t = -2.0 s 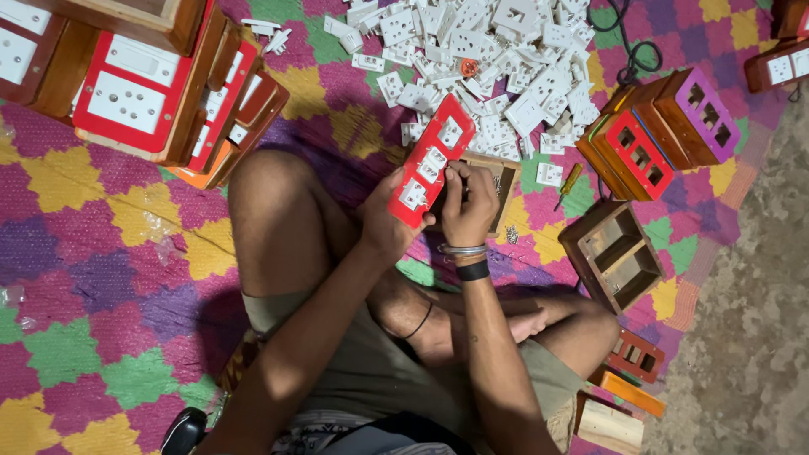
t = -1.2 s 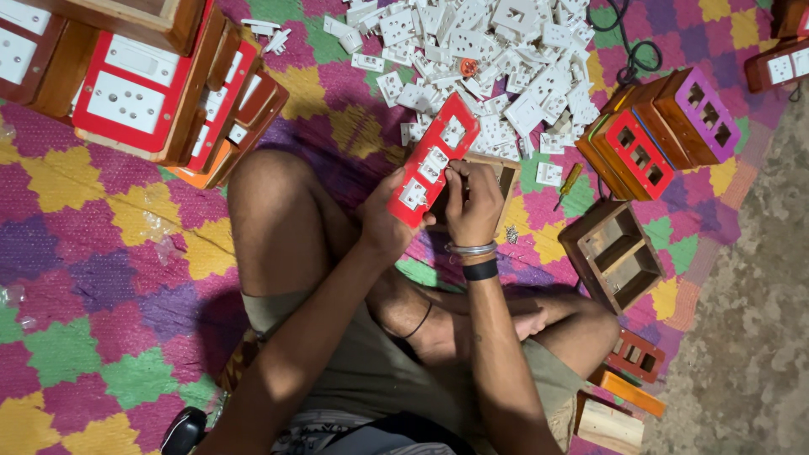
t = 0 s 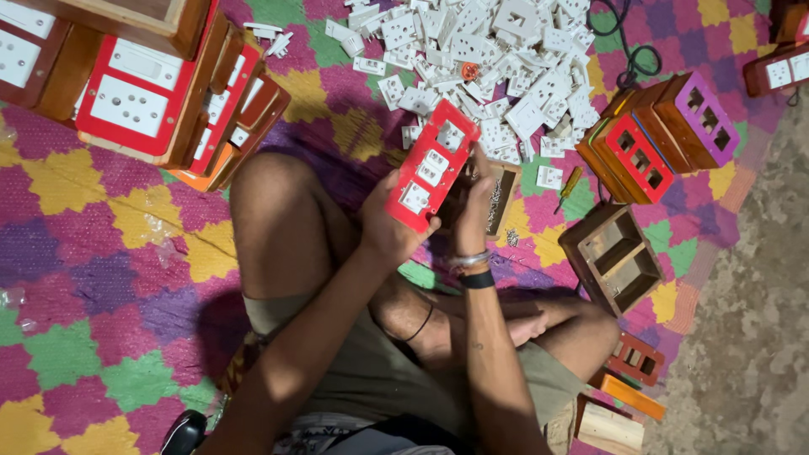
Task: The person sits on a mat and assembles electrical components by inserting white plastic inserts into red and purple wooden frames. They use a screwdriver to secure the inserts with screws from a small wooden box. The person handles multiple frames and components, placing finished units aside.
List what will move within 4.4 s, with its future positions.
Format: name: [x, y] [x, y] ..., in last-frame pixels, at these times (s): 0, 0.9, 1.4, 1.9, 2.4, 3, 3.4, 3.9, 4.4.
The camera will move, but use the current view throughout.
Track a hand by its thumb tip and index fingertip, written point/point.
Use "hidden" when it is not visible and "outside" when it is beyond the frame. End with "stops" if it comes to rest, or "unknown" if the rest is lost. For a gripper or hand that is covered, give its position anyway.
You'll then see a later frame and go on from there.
red faceplate with white inserts: [432, 166] [412, 145] [414, 149] [414, 151] [417, 153] [416, 153] [419, 155] [419, 155] [432, 161]
left hand: [398, 177]/[419, 174] [373, 161]/[398, 155] [377, 163]/[395, 159] [378, 165]/[398, 158] [384, 164]/[405, 161] [386, 165]/[406, 158] [388, 164]/[405, 160] [384, 166]/[403, 161] [397, 170]/[419, 167]
right hand: [488, 186]/[480, 157] [420, 202]/[435, 203] [412, 201]/[421, 198] [417, 238]/[417, 223] [415, 236]/[421, 216] [423, 233]/[425, 213] [413, 225]/[420, 211] [428, 234]/[423, 220] [457, 189]/[452, 186]

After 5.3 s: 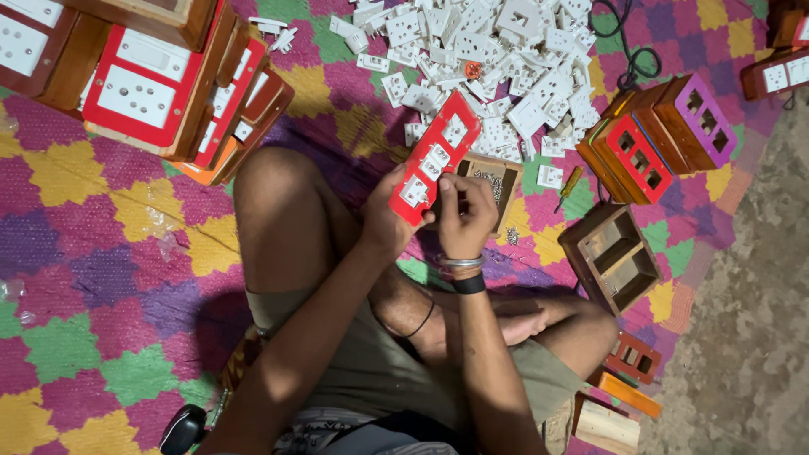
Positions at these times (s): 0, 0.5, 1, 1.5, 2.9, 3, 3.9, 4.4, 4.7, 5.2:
red faceplate with white inserts: [435, 158] [434, 157] [433, 157] [423, 155] [446, 169] [451, 173] [448, 175] [455, 185] [452, 183] [446, 181]
left hand: [397, 168]/[419, 165] [396, 167]/[421, 164] [389, 163]/[423, 160] [386, 166]/[414, 165] [421, 175]/[438, 159] [423, 180]/[442, 160] [423, 180]/[445, 161] [427, 187]/[448, 169] [427, 185]/[447, 170] [422, 183]/[444, 168]
right hand: [446, 183]/[449, 177] [444, 182]/[447, 177] [450, 188]/[458, 169] [449, 204]/[444, 181] [472, 165]/[470, 164] [468, 163]/[467, 163] [463, 170]/[465, 170] [476, 164]/[487, 168] [468, 167]/[481, 168] [467, 163]/[477, 163]

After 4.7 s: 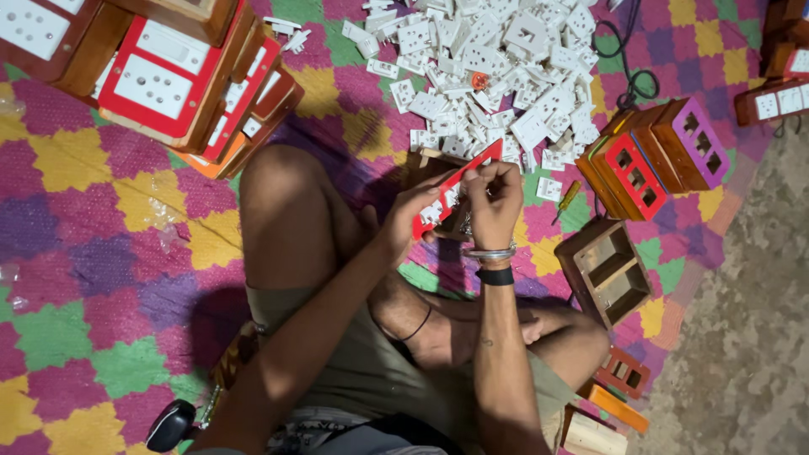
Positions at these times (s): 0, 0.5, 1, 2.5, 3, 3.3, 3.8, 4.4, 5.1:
red faceplate with white inserts: [456, 190] [450, 187] [419, 153] [448, 179] [447, 181] [447, 182] [452, 184] stops
left hand: [431, 190]/[451, 177] [427, 187]/[449, 174] [390, 157]/[412, 165] [427, 180]/[437, 175] [428, 181]/[436, 180] [427, 183]/[434, 183] [432, 187]/[440, 188] stops
right hand: [472, 174]/[485, 176] [471, 170]/[482, 171] [412, 213]/[423, 203] [453, 184]/[454, 179] [453, 185]/[456, 180] [453, 186]/[456, 184] [454, 180]/[459, 185] [451, 190]/[455, 190] [451, 189]/[456, 189]

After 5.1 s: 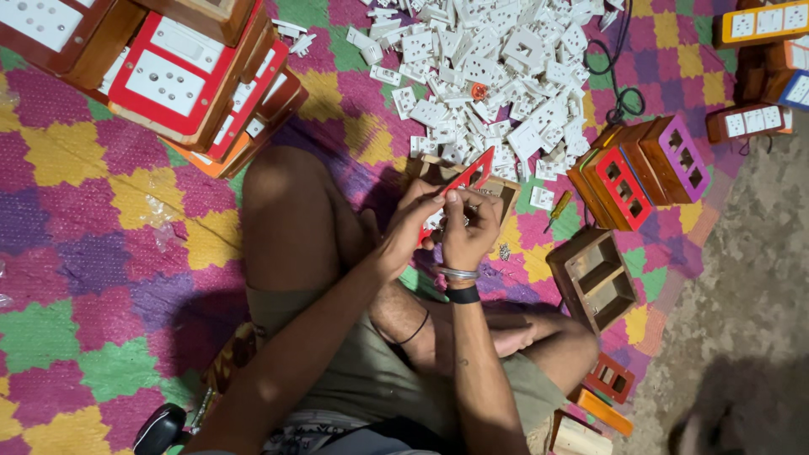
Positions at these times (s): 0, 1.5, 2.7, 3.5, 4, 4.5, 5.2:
red faceplate with white inserts: [455, 192] [451, 190] [458, 197] [462, 191] [429, 159] [435, 171] [437, 176]
left hand: [437, 196]/[444, 199] [428, 190]/[435, 188] [438, 198]/[444, 197] [449, 202]/[451, 194] [413, 178]/[414, 165] [414, 175]/[420, 164] [417, 177]/[425, 174]
right hand: [452, 195]/[458, 196] [467, 206]/[471, 197] [462, 202]/[462, 197] [488, 204]/[478, 195] [440, 209]/[437, 204] [412, 218]/[421, 211] [430, 217]/[429, 214]

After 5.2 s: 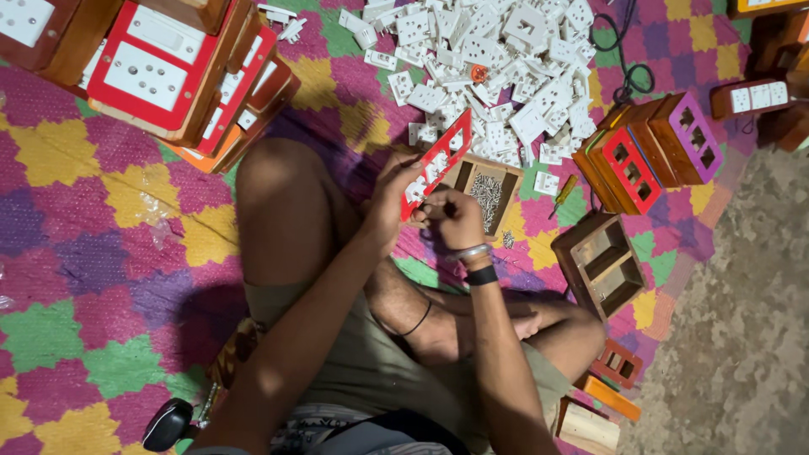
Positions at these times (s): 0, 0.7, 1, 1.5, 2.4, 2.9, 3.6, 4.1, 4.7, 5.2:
red faceplate with white inserts: [436, 164] [434, 164] [434, 165] [443, 174] [454, 179] [455, 182] [458, 189] [461, 189] [469, 194] [485, 200]
left hand: [415, 166]/[424, 163] [413, 167]/[418, 162] [413, 167]/[419, 161] [424, 169]/[431, 166] [436, 183]/[442, 180] [435, 182]/[442, 182] [439, 188]/[445, 189] [442, 191]/[448, 192] [450, 201]/[456, 197] [456, 249]/[468, 181]
right hand: [431, 207]/[430, 203] [457, 213]/[450, 193] [463, 206]/[457, 195] [463, 196]/[462, 181] [459, 187]/[459, 181] [461, 187]/[462, 182] [468, 177]/[475, 178] [473, 185]/[485, 185] [470, 198]/[488, 198] [513, 188]/[508, 188]

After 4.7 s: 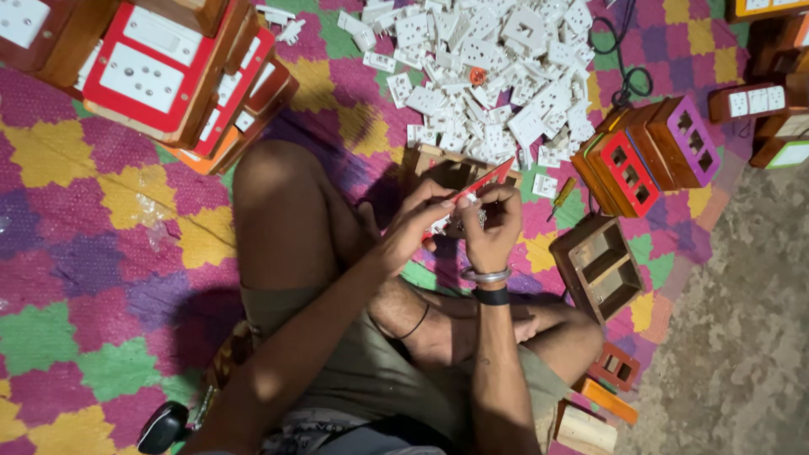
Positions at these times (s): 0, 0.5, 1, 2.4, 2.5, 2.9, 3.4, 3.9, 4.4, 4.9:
red faceplate with white inserts: [466, 197] [483, 203] [425, 160] [434, 190] [435, 190] [440, 197] [443, 202] [437, 194] [438, 196] [442, 206]
white five-pin socket insert: hidden hidden [504, 85] [451, 184] [452, 184] [461, 193] [469, 197] [454, 185] [455, 189] [459, 199]
left hand: [448, 204]/[454, 200] [454, 252]/[466, 184] [426, 192]/[411, 120] [429, 213]/[425, 156] [431, 212]/[425, 156] [428, 217]/[439, 164] [437, 228]/[447, 171] [427, 222]/[427, 158] [427, 218]/[429, 163] [424, 230]/[434, 172]
right hand: [467, 201]/[486, 201] [511, 191]/[506, 191] [505, 90]/[502, 72] [472, 208]/[476, 204] [480, 208]/[484, 204] [470, 219]/[470, 216] [467, 217]/[477, 225] [471, 218]/[478, 206] [498, 210]/[494, 218] [489, 230]/[496, 242]

